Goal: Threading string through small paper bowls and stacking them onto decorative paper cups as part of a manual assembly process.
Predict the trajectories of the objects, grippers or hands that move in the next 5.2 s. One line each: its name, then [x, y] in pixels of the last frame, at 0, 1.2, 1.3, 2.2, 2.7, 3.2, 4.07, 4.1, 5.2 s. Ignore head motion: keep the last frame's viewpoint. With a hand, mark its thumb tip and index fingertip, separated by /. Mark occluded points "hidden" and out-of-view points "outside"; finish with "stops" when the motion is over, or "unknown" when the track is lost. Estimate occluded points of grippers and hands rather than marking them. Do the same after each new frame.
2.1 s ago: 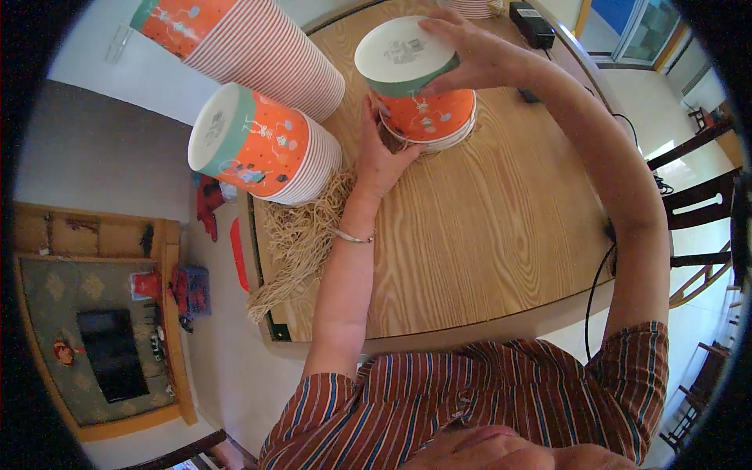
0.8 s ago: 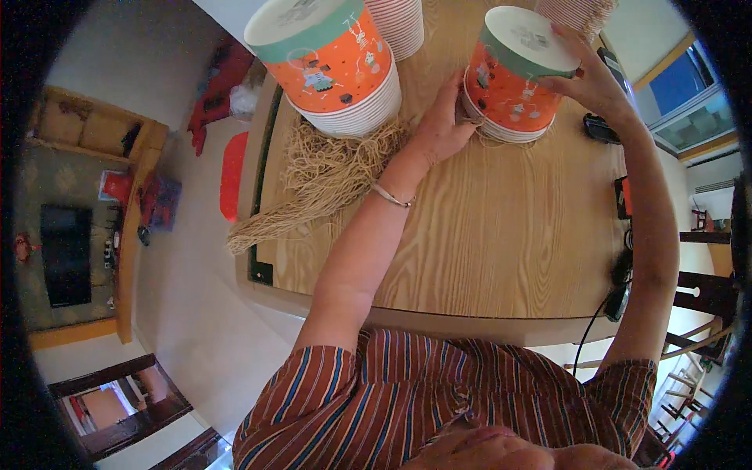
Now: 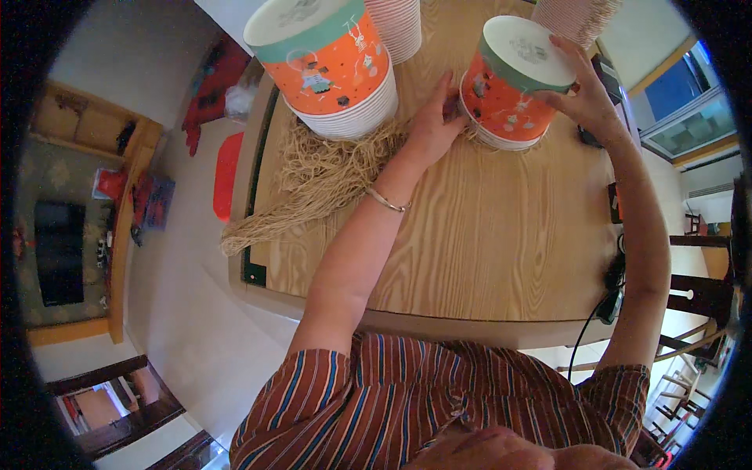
orange paper bucket with green band: [515, 82] [514, 78] [510, 77] [518, 80] [515, 80] [516, 80] [525, 84] [520, 82] [526, 93]
left hand: [467, 117]/[451, 71] [470, 123]/[455, 77] [468, 119]/[449, 74] [470, 121]/[454, 72] [480, 121]/[458, 71] [476, 126]/[464, 73] [485, 130]/[473, 78] [485, 131]/[474, 79] [574, 109]/[540, 18]
right hand: [539, 91]/[551, 37] [533, 75]/[517, 10] [530, 74]/[513, 8] [518, 76]/[511, 9] [521, 77]/[509, 9] [524, 77]/[513, 12] [524, 79]/[517, 10] [522, 79]/[516, 8] [558, 124]/[561, 118]

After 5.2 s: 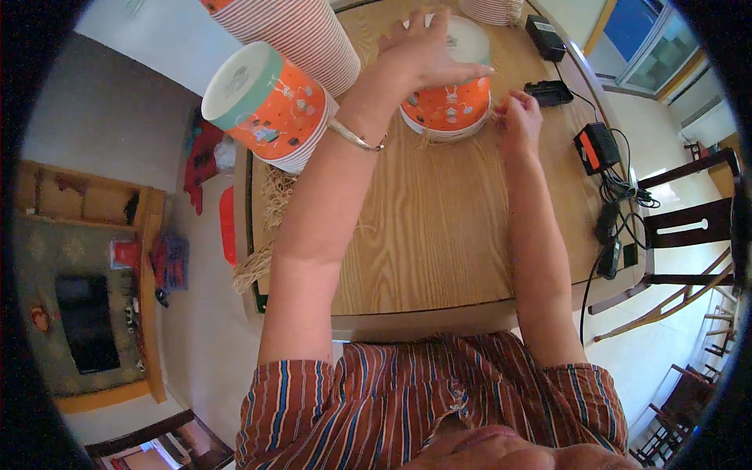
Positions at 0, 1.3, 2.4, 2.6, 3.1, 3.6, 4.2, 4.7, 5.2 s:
orange paper bucket with green band: [449, 80] [444, 79] [438, 80] [440, 82] [443, 80] [443, 80] [442, 83] [441, 83] [430, 79]
left hand: [496, 77]/[442, 4] [480, 76]/outside [470, 76]/outside [482, 87]/[457, 6] [469, 79]/[439, 11] [470, 78]/[435, 12] [469, 84]/[438, 19] [467, 85]/[438, 26] [440, 64]/[403, 0]
right hand: [507, 97]/[510, 90] [483, 113]/[481, 121] [483, 111]/[483, 123] [485, 111]/[484, 123] [484, 111]/[482, 121] [483, 111]/[481, 121] [484, 112]/[484, 121] [489, 110]/[486, 118] [491, 105]/[488, 113]

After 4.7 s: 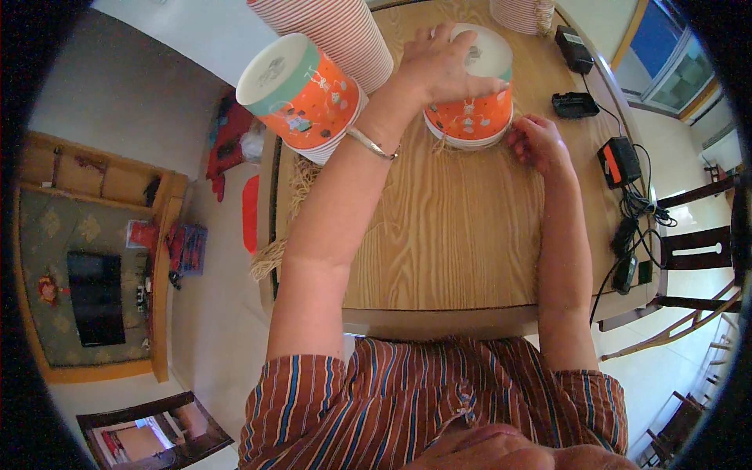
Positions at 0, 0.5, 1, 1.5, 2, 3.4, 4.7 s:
orange paper bucket with green band: [298, 92] [298, 92] [309, 90] [312, 90] [303, 84] [485, 188] [433, 211]
left hand: [496, 92]/[470, 32] [472, 70]/[439, 6] [306, 71]/[258, 41] [317, 73]/[272, 31] [305, 66]/[261, 26] [339, 257]/[341, 248] [350, 289]/[342, 287]
right hand: [515, 119]/[512, 126] [518, 114]/[515, 121] [555, 91]/[541, 100] [376, 153]/[354, 123] [369, 155]/[353, 123] [483, 143]/[473, 123] [356, 287]/[352, 289]

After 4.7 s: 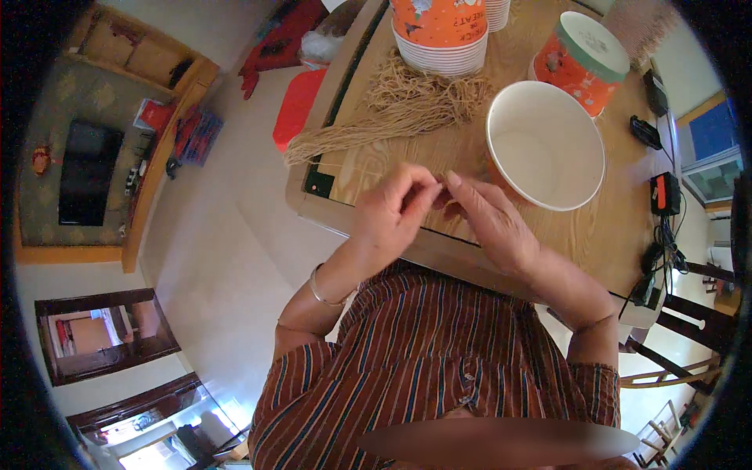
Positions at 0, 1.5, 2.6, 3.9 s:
piece of tan twine: [442, 186] [458, 197] [530, 168] [522, 109]
left hand: [432, 190]/[427, 183] [460, 159]/[445, 197] [437, 155]/[434, 164] [511, 110]/[508, 107]
right hand: [443, 188]/[427, 194] [479, 230]/[465, 198] [614, 192]/[609, 188] [534, 115]/[536, 110]

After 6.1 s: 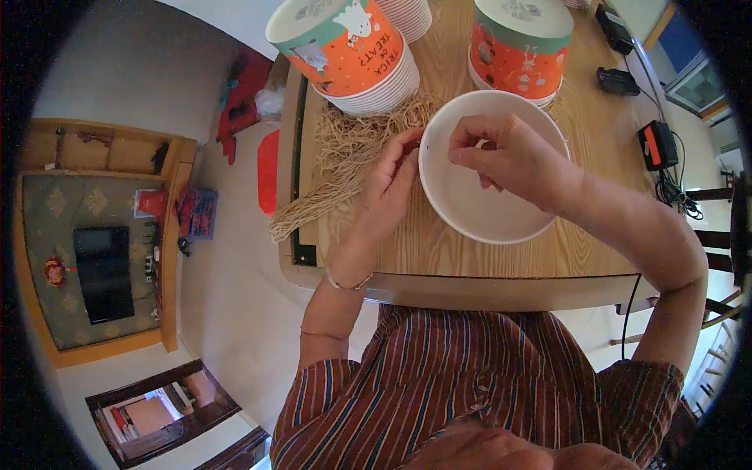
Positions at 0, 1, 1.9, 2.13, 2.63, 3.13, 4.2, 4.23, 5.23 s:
orange paper bucket with green band: [495, 168] [502, 172] [501, 174] [502, 177] [503, 178] [503, 177] [524, 160] stops
piece of tan twine: [449, 153] [443, 155] [438, 158] [435, 160] [434, 160] [422, 156] [455, 142] [455, 141] [467, 164]
left hand: [416, 152]/[421, 131] [425, 159]/[433, 139] [425, 161]/[428, 144] [425, 164]/[427, 147] [425, 166]/[427, 153] [399, 150]/[410, 148] [455, 122]/[460, 121] [453, 123]/[457, 122] [461, 189]/[475, 179]
right hand: [456, 157]/[458, 161] [452, 161]/[450, 169] [445, 160]/[444, 169] [441, 163]/[442, 169] [441, 164]/[441, 170] [442, 168]/[442, 176] [477, 187]/[462, 162] [477, 187]/[461, 163] [468, 160]/[478, 180]

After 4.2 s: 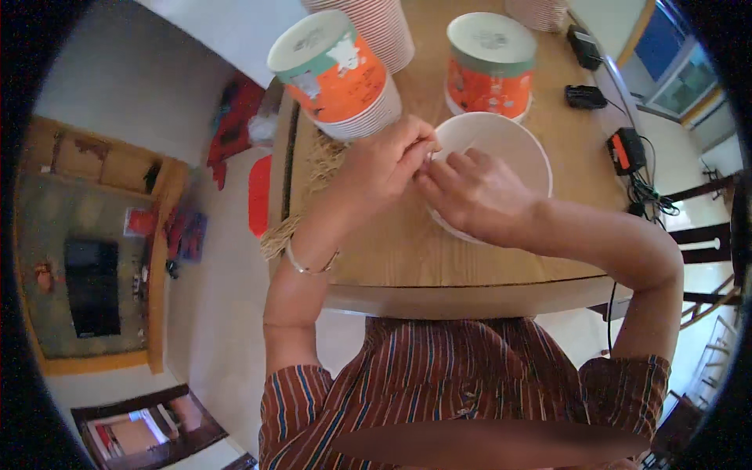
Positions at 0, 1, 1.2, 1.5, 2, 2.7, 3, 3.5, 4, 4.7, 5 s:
piece of tan twine: [428, 159] [438, 179] [439, 187] [441, 198] [433, 191] [428, 187] [429, 187] [431, 186] stops
left hand: [425, 143]/[429, 142] [434, 202]/[444, 190] [440, 208]/[450, 200] [443, 217]/[444, 209] [439, 214]/[434, 205] [423, 196]/[420, 189] [421, 196]/[420, 190] [424, 194]/[420, 192] [420, 189]/[421, 186] [425, 178]/[420, 170] [419, 175]/[416, 173]
right hand: [448, 200]/[433, 179] [439, 176]/[449, 193] [439, 182]/[455, 198] [440, 197]/[442, 205] [439, 187]/[438, 190] [434, 194]/[438, 190] [434, 193]/[435, 191] [438, 192]/[441, 189] [440, 195]/[442, 192] [438, 186]/[439, 183] [439, 186]/[441, 188]

